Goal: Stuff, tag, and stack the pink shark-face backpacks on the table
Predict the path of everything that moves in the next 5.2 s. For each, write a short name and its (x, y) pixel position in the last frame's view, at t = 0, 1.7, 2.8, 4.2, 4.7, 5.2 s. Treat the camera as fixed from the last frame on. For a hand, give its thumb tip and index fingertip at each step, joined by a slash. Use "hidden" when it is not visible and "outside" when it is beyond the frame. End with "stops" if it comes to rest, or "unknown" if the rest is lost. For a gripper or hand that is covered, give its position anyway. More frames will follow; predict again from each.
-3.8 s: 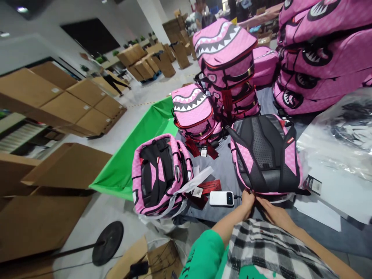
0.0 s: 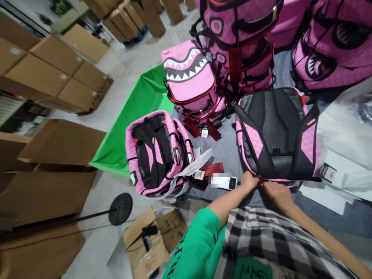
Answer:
pink shark-face backpack with black back panel: (276, 136) (276, 134) (274, 134) (275, 163) (267, 138) (265, 132)
left hand: (260, 180)/(257, 178) (260, 179)/(258, 178) (261, 174)/(258, 176) (246, 163)/(240, 157) (236, 115)/(232, 114) (222, 116)/(222, 119)
right hand: (265, 184)/(265, 188) (266, 181)/(268, 184) (260, 190)/(257, 183) (298, 181)/(307, 161) (263, 141)/(253, 138) (231, 125)/(234, 130)

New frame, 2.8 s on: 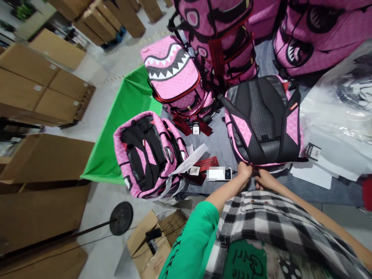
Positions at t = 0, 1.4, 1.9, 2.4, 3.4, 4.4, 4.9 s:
pink shark-face backpack with black back panel: (263, 122) (265, 149) (255, 126) (253, 121) (264, 130) (263, 122) (270, 127)
left hand: (254, 162)/(251, 164) (238, 153)/(232, 148) (224, 107)/(219, 107) (211, 110)/(211, 114) (251, 91)/(246, 93) (288, 112)/(287, 86) (287, 108)/(285, 111)
right hand: (254, 177)/(251, 171) (287, 163)/(294, 143) (251, 130)/(243, 128) (220, 117)/(223, 123) (261, 151)/(256, 145) (300, 106)/(303, 106) (297, 79)/(292, 80)

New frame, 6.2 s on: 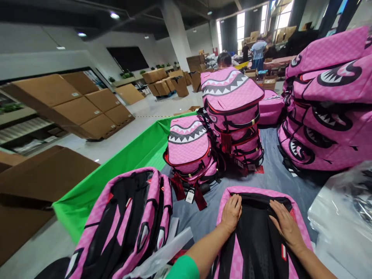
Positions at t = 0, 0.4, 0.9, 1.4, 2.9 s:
pink shark-face backpack with black back panel: (259, 240) (258, 229) (258, 223) (260, 225) (263, 232)
left hand: (239, 203)/(243, 193) (251, 192)/(246, 190) (264, 207)/(253, 187) (260, 199)/(253, 184) (255, 237)/(253, 217)
right hand: (271, 214)/(269, 201) (261, 200)/(264, 195) (270, 193)/(264, 187) (274, 192)/(272, 184) unknown

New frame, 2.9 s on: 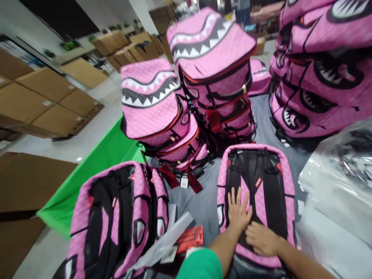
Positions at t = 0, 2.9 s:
pink shark-face backpack with black back panel: (257, 203) (61, 244)
left hand: (250, 208)/(247, 192) outside

